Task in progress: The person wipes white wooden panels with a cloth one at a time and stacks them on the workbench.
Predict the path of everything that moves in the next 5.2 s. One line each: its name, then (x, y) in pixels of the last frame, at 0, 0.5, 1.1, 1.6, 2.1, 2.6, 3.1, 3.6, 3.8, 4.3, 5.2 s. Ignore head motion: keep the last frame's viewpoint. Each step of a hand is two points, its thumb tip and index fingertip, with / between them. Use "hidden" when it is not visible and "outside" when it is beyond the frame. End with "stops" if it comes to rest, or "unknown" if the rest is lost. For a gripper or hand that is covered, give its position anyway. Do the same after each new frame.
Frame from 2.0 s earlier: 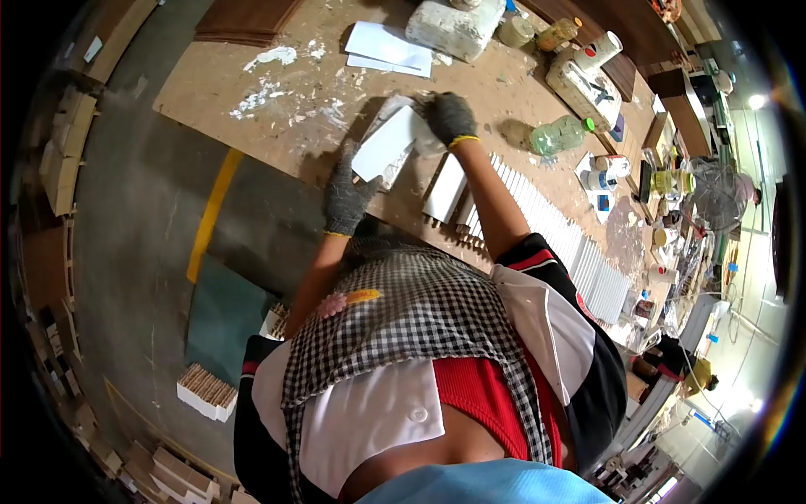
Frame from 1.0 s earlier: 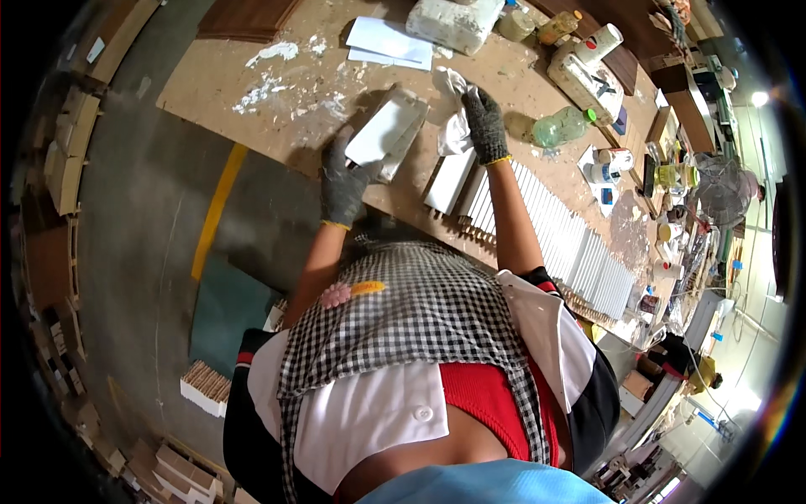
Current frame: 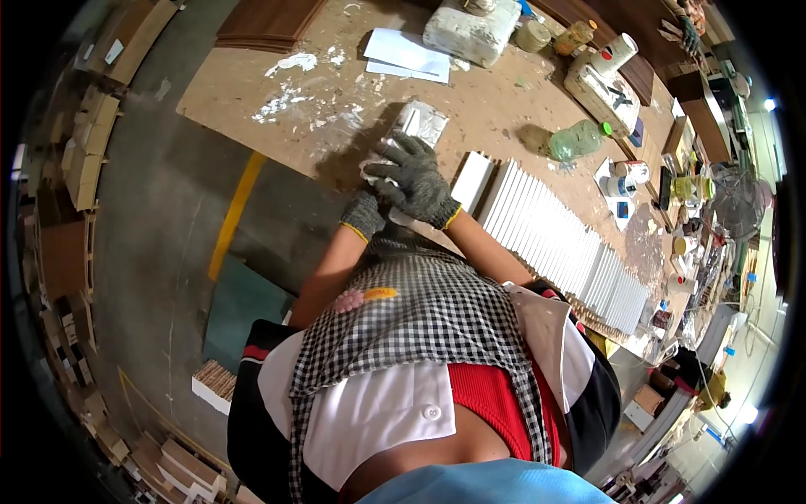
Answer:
white wooden panel: (407, 136) (325, 124) (310, 128) stops
white wooden panel: (471, 183) (471, 183) (471, 183) (463, 175) (400, 147) (407, 136) (405, 146) (400, 142) (395, 143) (395, 143) (410, 138)
white cloth: (384, 179) (508, 142) (569, 211) (558, 202) (437, 184) (397, 194) (435, 167) (585, 152) (575, 151) (596, 166) (388, 197)
clear bottle with green cap: (577, 140) (577, 140) (577, 140) (577, 140) (577, 140) (577, 140) (577, 140) (577, 140) (567, 139) (611, 131) (559, 121)
left hand: (391, 177)/(403, 175) (331, 155)/(323, 147) (457, 216)/(456, 181) (455, 205)/(440, 167) (397, 182)/(366, 148) (394, 178)/(361, 152) (404, 183)/(364, 148) (389, 179)/(356, 148) (387, 183)/(352, 153) (379, 199)/(336, 168) (393, 177)/(381, 150)
right hand: (383, 179)/(374, 166) (532, 114)/(510, 104) (594, 198)/(581, 180) (582, 183)/(569, 167) (438, 135)/(436, 125) (389, 183)/(380, 161) (438, 132)/(429, 107) (597, 117)/(609, 110) (586, 120)/(600, 110) (601, 148)/(589, 141) (389, 194)/(374, 174)

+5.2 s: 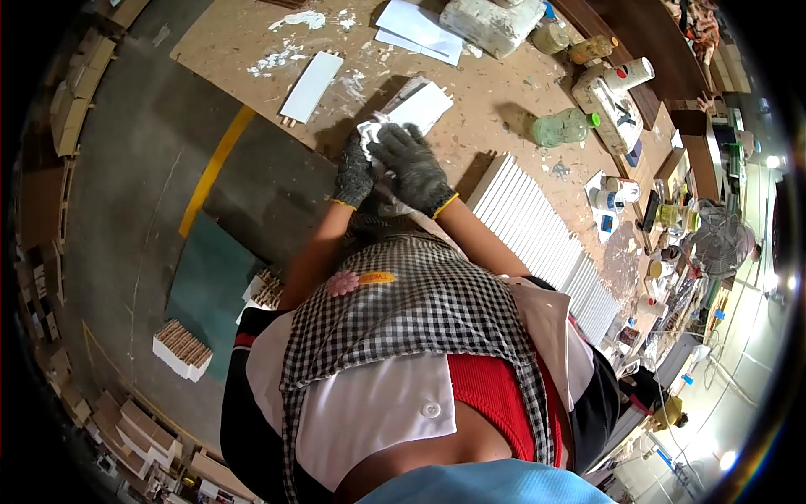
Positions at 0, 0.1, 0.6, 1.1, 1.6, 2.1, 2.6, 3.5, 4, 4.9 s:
white wooden panel: (413, 115) (407, 110) (407, 110) (408, 117) (396, 105) (415, 115) (404, 128) (403, 133) (418, 123) (409, 135)
white cloth: (382, 170) (407, 175) (411, 169) (421, 175) (441, 146) (461, 143) (417, 172) (419, 178) (388, 189) (430, 180)
left hand: (388, 151)/(380, 121) (392, 157)/(376, 124) (387, 156)/(372, 121) (397, 153)/(379, 121) (376, 121)/(355, 99) (374, 140)/(382, 118) (393, 161)/(376, 123) (393, 160)/(371, 122) (386, 157)/(365, 124) (382, 174)/(386, 146)
right hand: (383, 167)/(371, 144) (402, 140)/(396, 116) (389, 137)/(387, 108) (423, 140)/(416, 116) (464, 109)/(461, 98) (490, 95)/(488, 90) (413, 147)/(411, 124) (432, 145)/(440, 116) (379, 169)/(370, 146) (451, 147)/(446, 124)

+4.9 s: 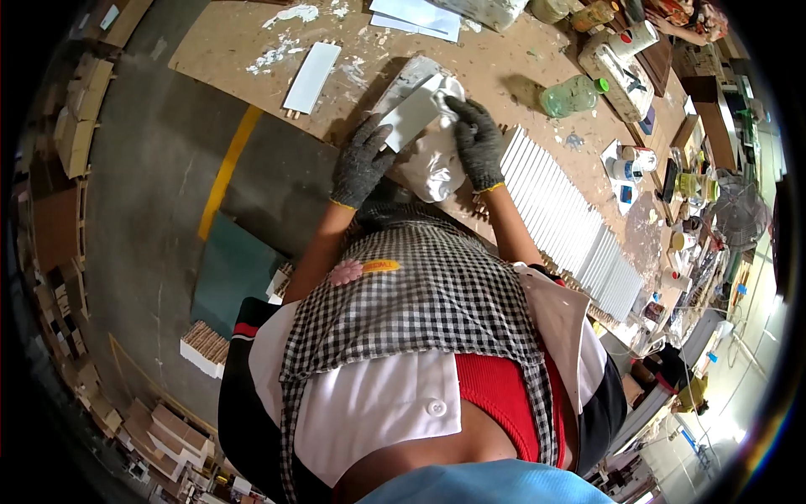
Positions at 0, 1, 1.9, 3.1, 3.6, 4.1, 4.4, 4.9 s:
white wooden panel: (412, 115) (410, 90) (309, 68) stops
white wooden panel: hidden hidden hidden (468, 145) (416, 113) (399, 112) (396, 117) (404, 113)
white cloth: (436, 159) (463, 163) (590, 221) (563, 282) (549, 216) (437, 137) (430, 150) (444, 150)
left hand: (389, 157)/(389, 129) (411, 125)/(378, 95) (316, 97)/(286, 67) (459, 161)/(451, 150) (396, 129)/(405, 123) (385, 138)/(382, 112) stops
right hand: (455, 124)/(447, 100) (492, 129)/(492, 116) (650, 223)/(632, 203) (615, 271)/(606, 254) (552, 173)/(580, 165) (437, 74)/(431, 60) (415, 95)/(398, 76) (458, 92)/(448, 73)

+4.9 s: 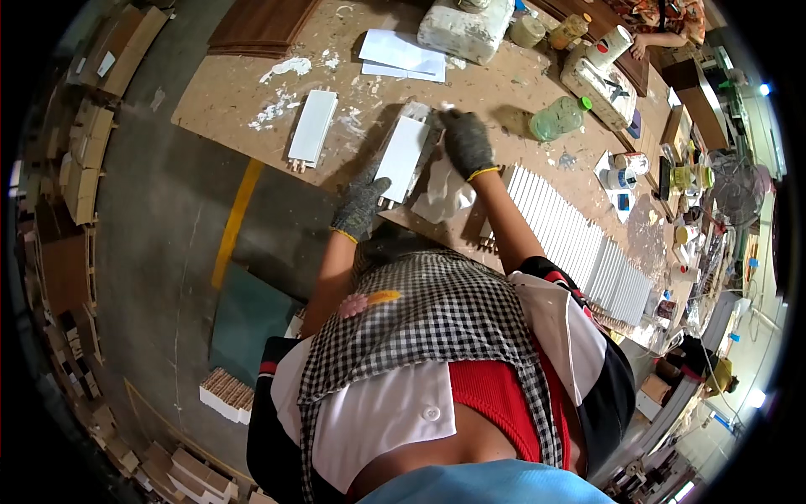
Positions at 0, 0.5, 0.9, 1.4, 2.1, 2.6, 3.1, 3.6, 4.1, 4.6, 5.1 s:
white wooden panel: (402, 159) (391, 155) (386, 165) (394, 158) (398, 158) (398, 157) (382, 148) (379, 145) (399, 145) stops
white cloth: (443, 188) (436, 189) (438, 175) (432, 185) (431, 195) (485, 227) (542, 217) stops
small blue scraper: (622, 202) (622, 202) (622, 202) (622, 202) (622, 202) (622, 202) (622, 202) (631, 195) (462, 138) (448, 138) (447, 128)
left hand: (389, 181)/(387, 159) (367, 181)/(364, 167) (368, 176)/(369, 169) (375, 178)/(370, 166) (365, 177)/(372, 169) (383, 182)/(374, 168) (352, 160)/(345, 151) (352, 156)/(345, 148) (371, 159)/(363, 157) stops
right hand: (449, 132)/(438, 115) (441, 133)/(430, 112) (398, 144)/(396, 127) (417, 122)/(401, 108) (438, 146)/(425, 127) (485, 193)/(481, 178) (614, 212)/(612, 213) (626, 198)/(626, 193) (466, 149)/(467, 129) (450, 146)/(456, 134) (456, 136)/(457, 121)

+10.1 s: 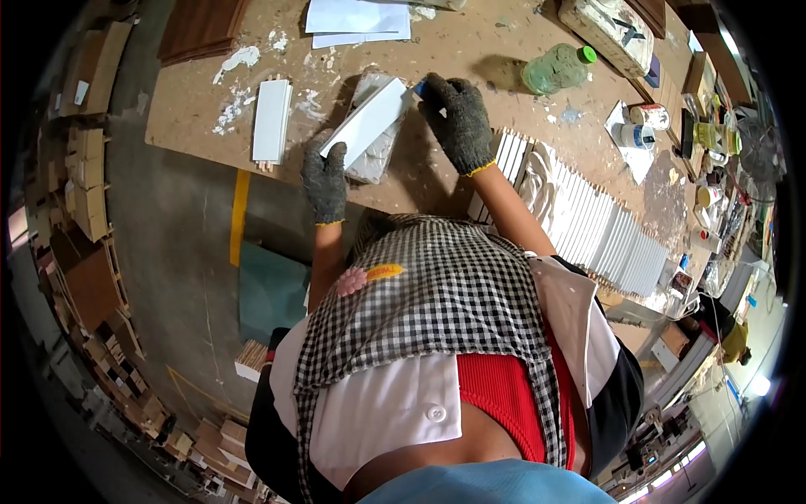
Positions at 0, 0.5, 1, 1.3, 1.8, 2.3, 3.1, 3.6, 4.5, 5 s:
white wooden panel: (365, 122) (364, 121) (342, 112) (355, 126) (375, 121) (365, 125) (372, 121) (371, 129) (359, 137) (365, 145)
white cloth: (539, 183) (539, 183) (539, 183) (527, 210) (395, 203) (388, 193) (398, 189) (397, 184) (383, 172) (378, 181)
small blue scraper: (421, 89) (535, 134) (615, 163) (639, 175) stops
left hand: (341, 147)/(331, 140) (337, 141)/(328, 139) (310, 131)/(307, 124) (330, 149)/(319, 151) (361, 156)/(355, 124) (375, 152)/(353, 123) (383, 152)/(355, 123) (366, 173)/(334, 150) (349, 164)/(334, 152) (366, 181)/(343, 148)
right hand: (429, 104)/(430, 79) (532, 142)/(538, 121) (636, 165)/(645, 169) (532, 178)/(541, 157) (385, 135)/(380, 121) (391, 131)/(386, 109) (399, 132)/(389, 112) (422, 123)/(415, 95) (392, 116)/(381, 94) (378, 143)/(379, 126)

